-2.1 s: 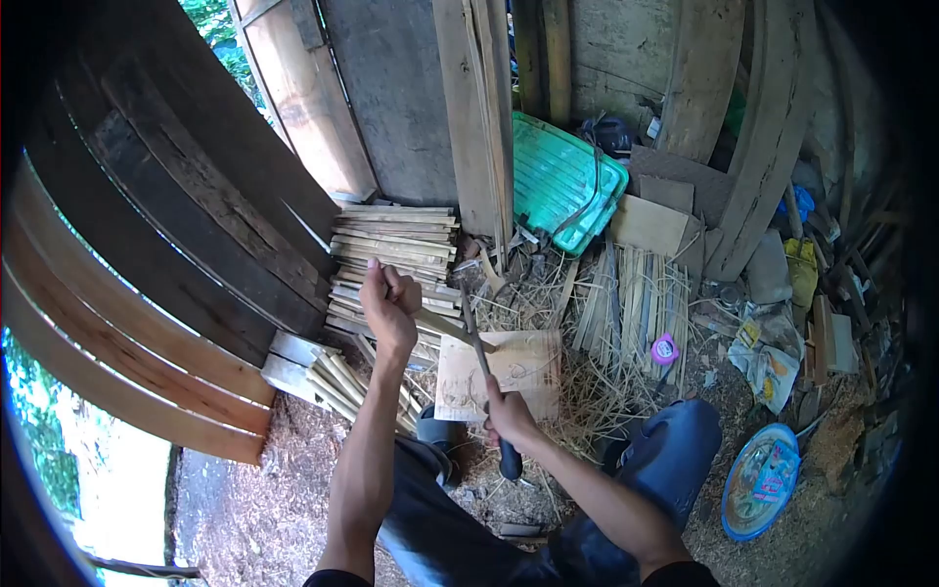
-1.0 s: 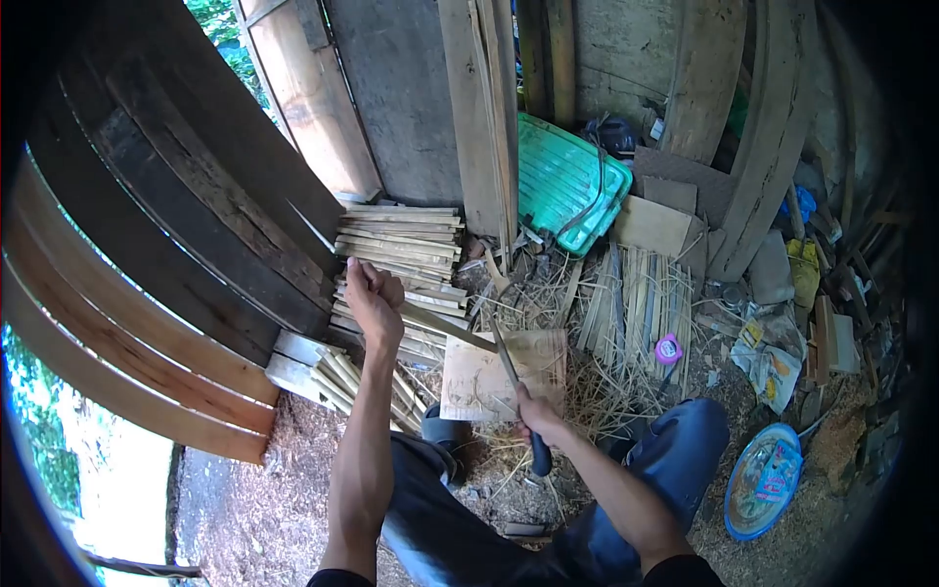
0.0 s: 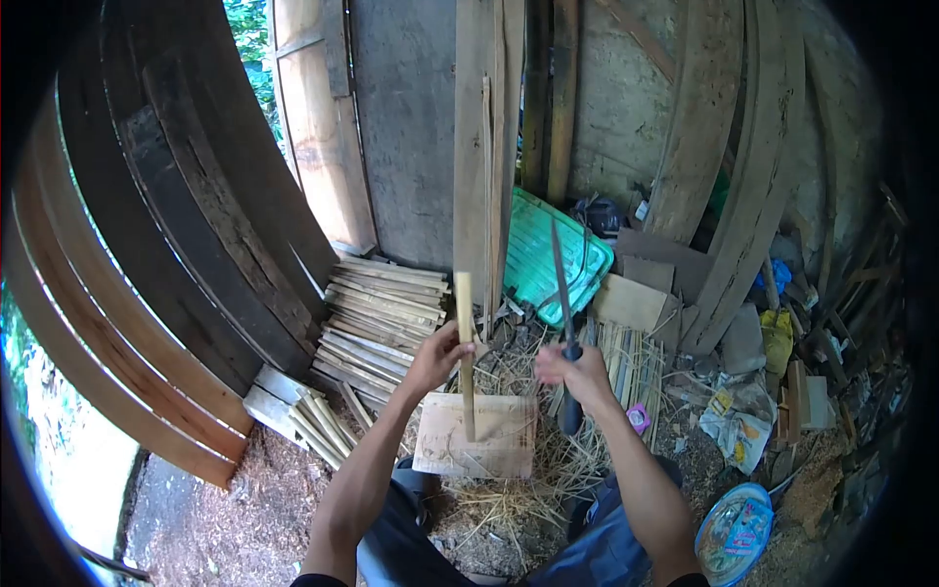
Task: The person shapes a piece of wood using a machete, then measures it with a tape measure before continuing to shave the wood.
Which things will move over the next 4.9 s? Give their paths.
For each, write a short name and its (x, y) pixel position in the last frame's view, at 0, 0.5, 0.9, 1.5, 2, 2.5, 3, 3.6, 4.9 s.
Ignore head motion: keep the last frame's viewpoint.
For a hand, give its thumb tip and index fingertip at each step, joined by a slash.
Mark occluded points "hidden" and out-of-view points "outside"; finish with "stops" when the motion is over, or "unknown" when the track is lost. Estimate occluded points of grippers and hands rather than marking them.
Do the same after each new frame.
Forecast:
machete with black handle: (568, 326) (587, 322) (609, 333) (587, 353) (546, 383) (547, 383) (526, 407) (492, 418) (480, 439)
bamboo strip: (467, 357) (518, 353) (482, 337) (440, 316) (440, 329) (463, 356) (454, 355) (444, 363) (429, 373)
left hand: (474, 347)/(473, 330) (510, 370)/(522, 341) (465, 330)/(463, 338) (447, 314)/(447, 308) (459, 341)/(451, 339) (470, 346)/(460, 342) (434, 308)/(444, 308) (392, 300)/(416, 326) (376, 319)/(401, 340)
right hand: (545, 350)/(545, 355) (560, 327)/(557, 329) (584, 319)/(580, 323) (571, 337)/(571, 353) (523, 382)/(538, 404) (523, 385)/(543, 403) (505, 409)/(516, 422) (501, 420)/(489, 455) (479, 436)/(484, 465)

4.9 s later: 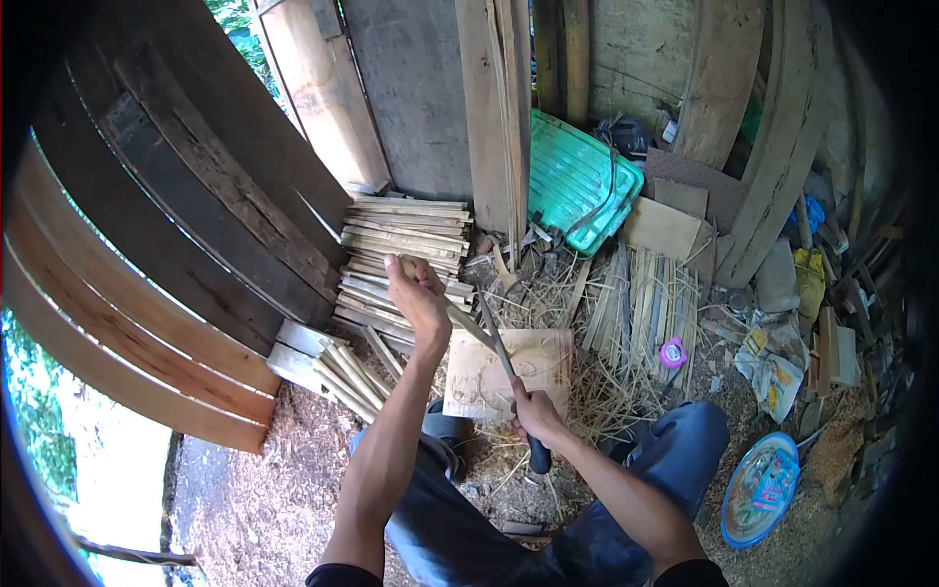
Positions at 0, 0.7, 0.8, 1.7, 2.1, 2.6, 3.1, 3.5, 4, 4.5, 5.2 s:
machete with black handle: (514, 382) (511, 353) (512, 355) (520, 372) (525, 398) (516, 391) (507, 376) (494, 372) (508, 371) (519, 384) (497, 377)
left hand: (386, 255)/(417, 276) (396, 258)/(430, 283) (403, 257)/(439, 287) (386, 254)/(425, 280) (395, 249)/(430, 275) (393, 249)/(429, 277) (384, 253)/(420, 276) (376, 264)/(414, 283) (390, 253)/(421, 278) (393, 251)/(428, 275) (372, 265)/(399, 294)
right hand: (512, 378)/(518, 410) (513, 376)/(515, 407) (513, 384)/(516, 411) (524, 373)/(523, 408) (520, 392)/(524, 425) (512, 392)/(516, 421) (507, 384)/(514, 412) (495, 380)/(500, 403) (511, 375)/(516, 407) (520, 377)/(522, 410) (503, 382)/(516, 415)

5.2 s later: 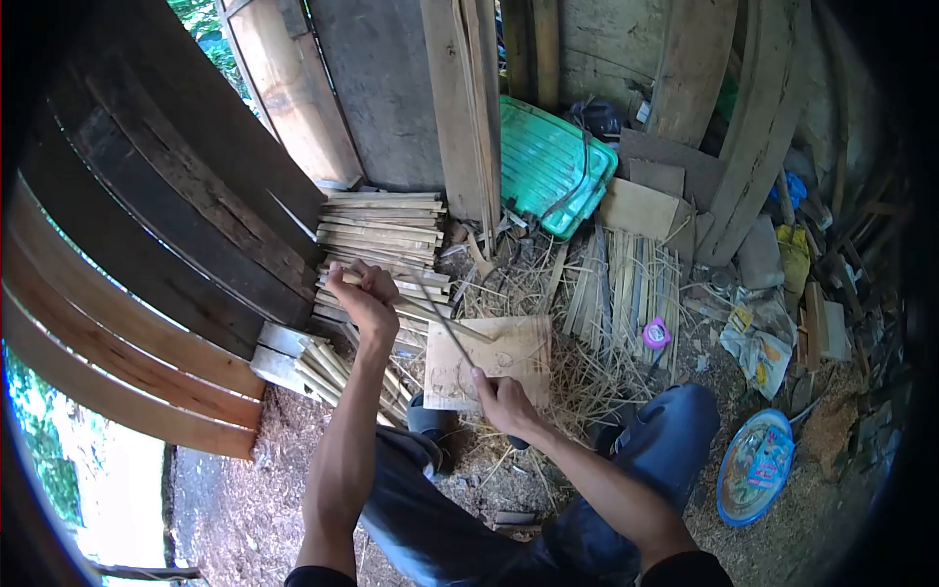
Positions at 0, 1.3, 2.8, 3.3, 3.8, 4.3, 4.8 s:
machete with black handle: (472, 367) (520, 397) (462, 397) (469, 403) (486, 381) (478, 395) (498, 401)
bamboo strip: (417, 310) (407, 355) (375, 339) (381, 335) (377, 326) (383, 329) (385, 328)
left hand: (336, 261)/(365, 289) (316, 333)/(360, 343) (291, 315)/(331, 319) (308, 305)/(347, 314) (307, 288)/(348, 296) (307, 295)/(349, 302) (309, 296)/(349, 307)
right hand: (479, 372)/(494, 405) (514, 395)/(520, 425) (461, 403)/(474, 429) (462, 403)/(479, 416) (489, 384)/(493, 418) (478, 396)/(490, 429) (489, 398)/(505, 416)

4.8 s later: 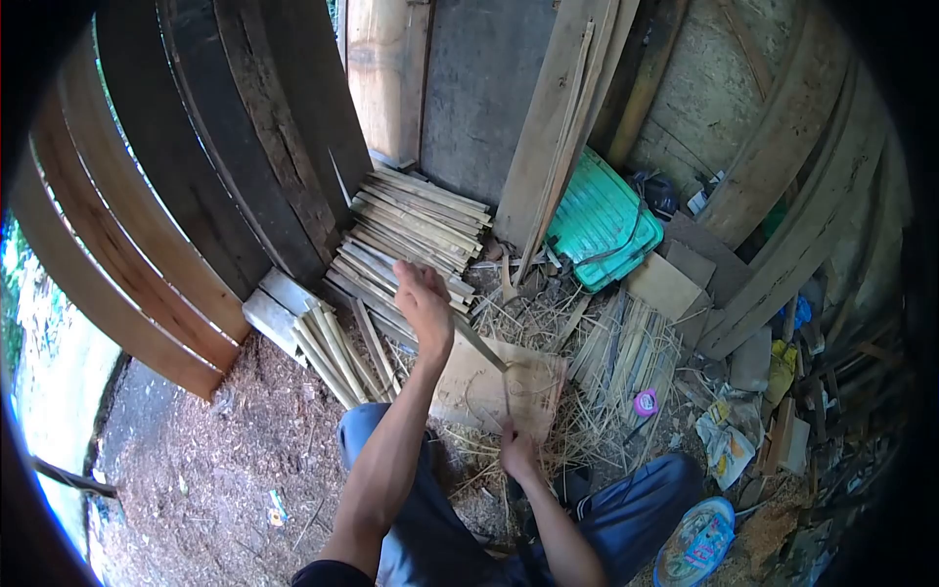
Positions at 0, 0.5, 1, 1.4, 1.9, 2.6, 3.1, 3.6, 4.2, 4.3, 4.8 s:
machete with black handle: (509, 423) (518, 418) (509, 405) (488, 376) (501, 387) (516, 407) (509, 413) (494, 395) (499, 397) (501, 396) (496, 403)
bamboo strip: (461, 324) (468, 317) (474, 306) (470, 323) (468, 320) (476, 318) (475, 326) (470, 326) stops
left hand: (392, 265)/(427, 291) (400, 259)/(446, 268) (440, 247)/(455, 263) (407, 260)/(427, 273) (401, 263)/(421, 275) (418, 259)/(434, 270) (408, 256)/(429, 285) (398, 260)/(418, 285) (403, 265)/(421, 297) (394, 266)/(413, 297) (396, 269)/(415, 299)
right hand: (504, 418)/(509, 439) (518, 414)/(514, 443) (515, 409)/(504, 444) (495, 381)/(493, 419) (500, 392)/(496, 427) (515, 407)/(505, 441) (512, 409)/(506, 446) (499, 399)/(498, 430) (501, 403)/(495, 434) (505, 398)/(500, 436) (502, 406)/(501, 435)

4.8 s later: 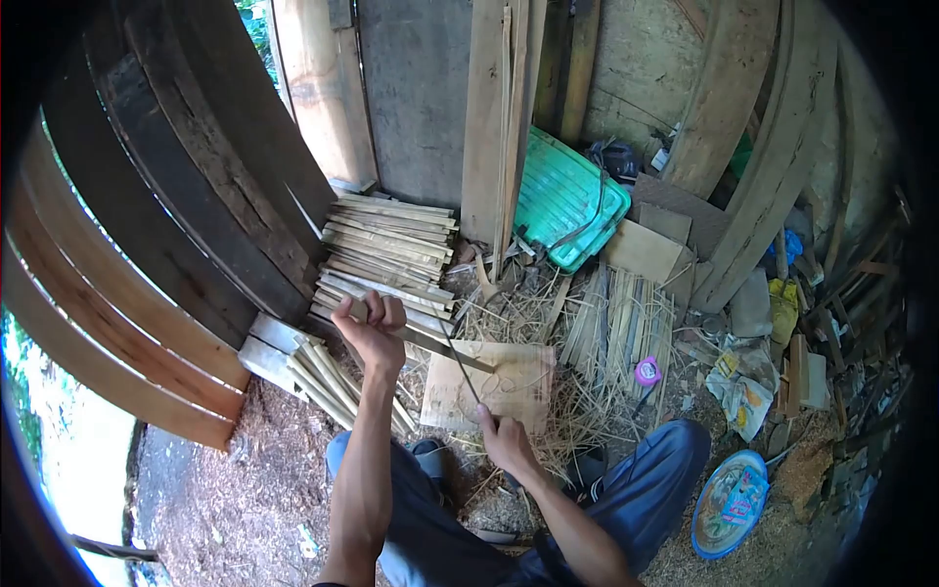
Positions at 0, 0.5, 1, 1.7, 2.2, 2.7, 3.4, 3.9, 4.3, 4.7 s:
machete with black handle: (478, 404) (496, 405) (491, 406) (499, 407) (519, 417) (470, 374) (491, 408) (466, 387) (522, 418) (512, 412)
bamboo strip: (424, 340) (416, 342) (423, 338) (420, 338) (425, 332) (437, 330) (427, 340) (436, 330) (433, 334) (431, 319)
left hand: (344, 296)/(369, 320) (332, 301)/(360, 322) (343, 293)/(371, 316) (337, 302)/(364, 316) (328, 288)/(360, 289) (358, 272)/(383, 296) (343, 288)/(368, 308) (361, 271)/(385, 292) (354, 272)/(384, 294) (361, 269)/(385, 268)
right hand: (482, 406)/(491, 434) (497, 408)/(496, 444) (494, 410)/(503, 439) (499, 414)/(500, 445) (520, 417)/(516, 438) (477, 382)/(478, 426) (489, 417)/(501, 446) (476, 402)/(483, 437) (523, 419)/(526, 451) (512, 415)/(516, 445)

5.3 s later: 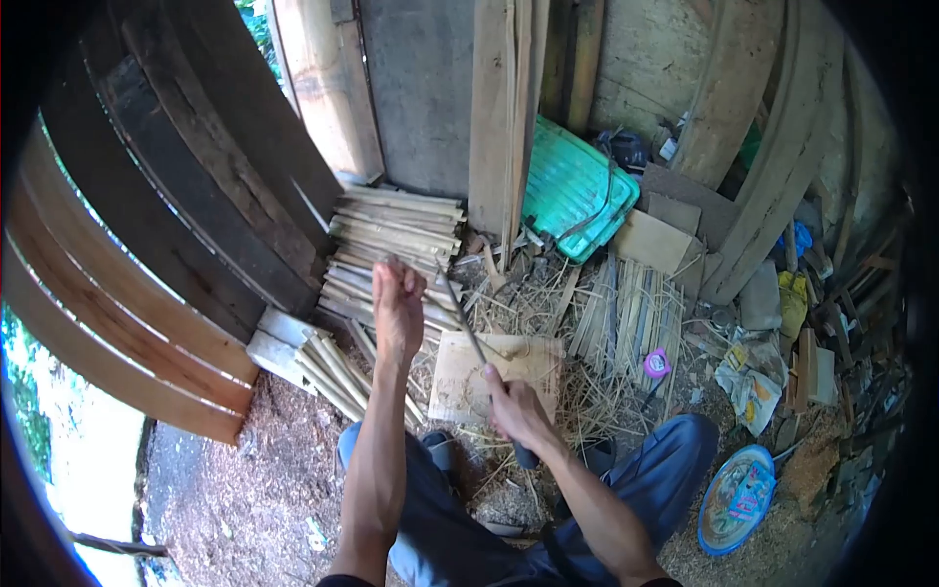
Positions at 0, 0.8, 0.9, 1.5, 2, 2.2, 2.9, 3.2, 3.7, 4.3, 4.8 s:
machete with black handle: (487, 367) (492, 382) (507, 382) (522, 395) (514, 395) (481, 365) (481, 362) (482, 373) (512, 361) (496, 374) (503, 373)
left hand: (378, 269)/(393, 272) (378, 270)/(399, 267) (377, 268)/(396, 265) (384, 264)/(404, 263) (397, 263)/(406, 271) (408, 263)/(413, 273) (417, 267)/(413, 289) (417, 269)/(413, 291) (414, 267)/(411, 284) stops
right hand: (491, 370)/(500, 411) (496, 387)/(504, 419) (511, 385)/(511, 426) (523, 398)/(525, 430) (518, 398)/(519, 434) (491, 380)/(489, 420) (487, 365)/(479, 412) (490, 373)/(484, 417) (517, 368)/(511, 410) (507, 373)/(501, 418) (512, 376)/(505, 420)

